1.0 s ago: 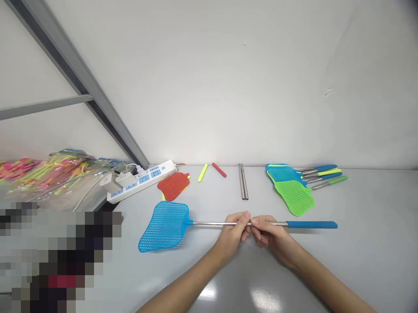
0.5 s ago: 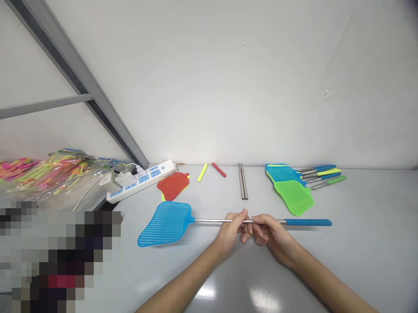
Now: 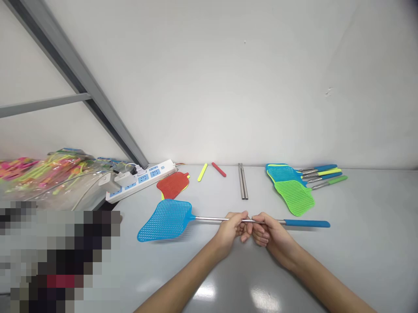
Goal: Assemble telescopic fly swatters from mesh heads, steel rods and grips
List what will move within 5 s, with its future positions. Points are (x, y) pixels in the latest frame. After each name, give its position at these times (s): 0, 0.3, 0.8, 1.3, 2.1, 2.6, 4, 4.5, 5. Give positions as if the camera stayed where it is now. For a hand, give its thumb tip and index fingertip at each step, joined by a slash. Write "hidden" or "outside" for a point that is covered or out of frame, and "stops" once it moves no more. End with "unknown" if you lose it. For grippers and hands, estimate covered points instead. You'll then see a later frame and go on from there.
blue telescopic fly swatter: (222, 219) (222, 221) (221, 220) (222, 216) (229, 211) (234, 211) (237, 207) stops
left hand: (249, 211)/(251, 233) (248, 211)/(252, 234) (250, 214)/(247, 230) (247, 211)/(242, 227) (243, 205)/(238, 222) (241, 204)/(235, 220) (235, 199)/(227, 214) (232, 196)/(226, 212) (225, 189)/(224, 212)
right hand: (254, 217)/(264, 233) (255, 217)/(266, 233) (255, 216)/(268, 230) (256, 213)/(270, 227) (259, 210)/(272, 224) (262, 208)/(276, 222) (267, 205)/(280, 219) (269, 204)/(283, 218) (270, 203)/(283, 215)

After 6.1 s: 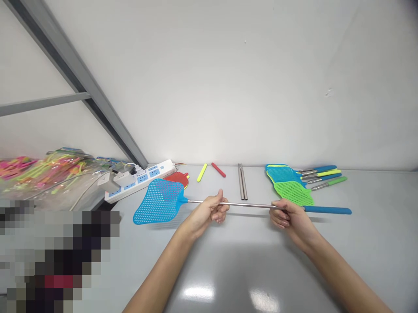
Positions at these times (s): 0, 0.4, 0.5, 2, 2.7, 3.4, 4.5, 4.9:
blue telescopic fly swatter: (240, 204) (239, 203) (240, 203) (243, 199) (232, 204) (221, 210) (216, 217) (216, 216)
left hand: (222, 188)/(221, 212) (220, 188)/(217, 210) (220, 189)/(217, 209) (211, 187)/(209, 201) (224, 192)/(220, 205) (236, 203)/(230, 217) (246, 217)/(246, 222) (244, 215)/(246, 223)
right hand: (273, 203)/(288, 215) (274, 201)/(289, 213) (275, 201)/(290, 213) (283, 196)/(297, 210) (269, 201)/(276, 222) (262, 205)/(261, 224) (263, 204)/(260, 226) (262, 205)/(260, 227)

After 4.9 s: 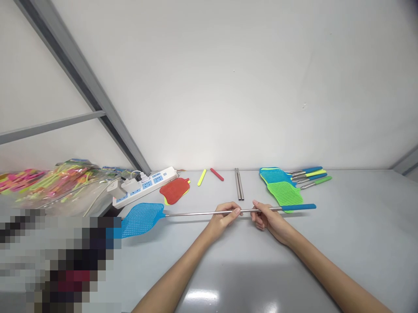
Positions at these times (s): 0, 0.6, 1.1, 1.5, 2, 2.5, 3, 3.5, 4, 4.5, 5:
left hand: (240, 210)/(242, 218) (241, 209)/(239, 216) (241, 208)/(242, 218) (243, 209)/(241, 220) (242, 208)/(246, 227) (240, 206)/(248, 226) (233, 200)/(249, 224) (234, 200)/(248, 225) (231, 199)/(245, 224) (232, 198)/(241, 223) (231, 198)/(238, 223)
right hand: (256, 202)/(254, 221) (254, 201)/(253, 221) (253, 203)/(253, 221) (251, 204)/(251, 223) (249, 208)/(252, 226) (248, 209)/(255, 225) (250, 207)/(260, 221) (253, 206)/(265, 218) (256, 205)/(265, 213) stops

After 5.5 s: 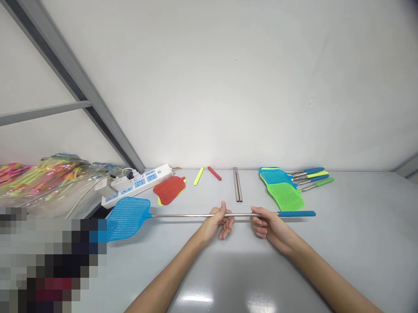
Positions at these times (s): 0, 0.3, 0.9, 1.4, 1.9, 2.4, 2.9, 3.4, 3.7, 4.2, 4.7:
blue telescopic fly swatter: (206, 216) (206, 213) (205, 211) (192, 229) (192, 219) (189, 210) (192, 208) (196, 210) (194, 209) (194, 208) (197, 208)
left hand: (226, 202)/(231, 229) (228, 202)/(224, 224) (230, 202)/(226, 225) (242, 214)/(236, 238) (239, 213)/(230, 230) (229, 207)/(218, 221) (222, 203)/(211, 216) (226, 206)/(216, 221) stops
right hand: (253, 208)/(264, 222) (250, 208)/(260, 226) (250, 210)/(261, 228) (246, 219)/(259, 236) (251, 217)/(265, 229) (257, 210)/(271, 223) (261, 206)/(276, 220) (258, 209)/(270, 225) (256, 211)/(267, 227) (253, 211)/(262, 230) (250, 211)/(256, 233)

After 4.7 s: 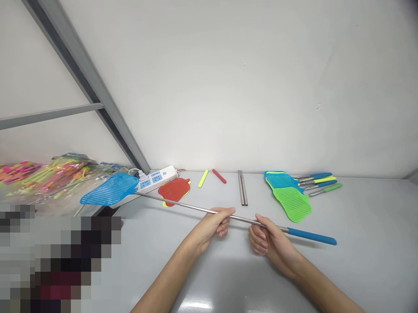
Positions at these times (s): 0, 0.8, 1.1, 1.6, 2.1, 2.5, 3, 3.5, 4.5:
blue telescopic fly swatter: (204, 210) (195, 208) (195, 212) (191, 216) (177, 217) (182, 214) (181, 210) (180, 209) (187, 207)
left hand: (234, 209)/(222, 222) (242, 212)/(229, 230) (248, 216)/(238, 239) (249, 218)/(241, 244) (247, 219)/(241, 245) (245, 218)/(235, 236) (239, 213)/(227, 231) (237, 211)/(223, 227) (228, 206)/(214, 220)
right hand: (258, 214)/(264, 238) (254, 217)/(258, 242) (254, 218)/(257, 244) (255, 218)/(258, 247) (252, 223)/(263, 243) (253, 221)/(266, 238) (258, 217)/(271, 235) (260, 215)/(276, 232) (264, 212)/(279, 227)

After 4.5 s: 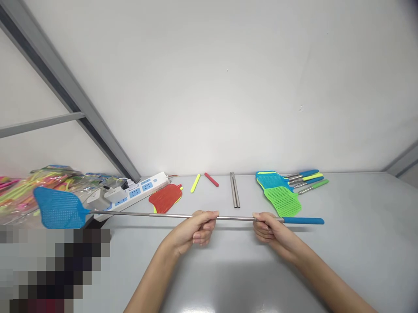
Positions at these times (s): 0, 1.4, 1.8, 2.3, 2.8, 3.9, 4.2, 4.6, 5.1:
blue telescopic fly swatter: (176, 216) (160, 214) (167, 222) (166, 225) (160, 234) (152, 235) (150, 233) (151, 227) (152, 225)
left hand: (217, 212)/(204, 227) (223, 209)/(226, 226) (237, 218)/(238, 234) (237, 220)/(239, 247) (236, 218)/(241, 250) (233, 215)/(234, 251) (231, 213)/(229, 248) (227, 213)/(222, 244) (225, 212)/(218, 241)
right hand: (254, 215)/(269, 229) (246, 217)/(249, 240) (242, 223)/(245, 247) (243, 221)/(246, 248) (245, 220)/(251, 243) (251, 217)/(265, 232) (255, 214)/(266, 226) (258, 209)/(271, 221) (266, 204)/(276, 213)

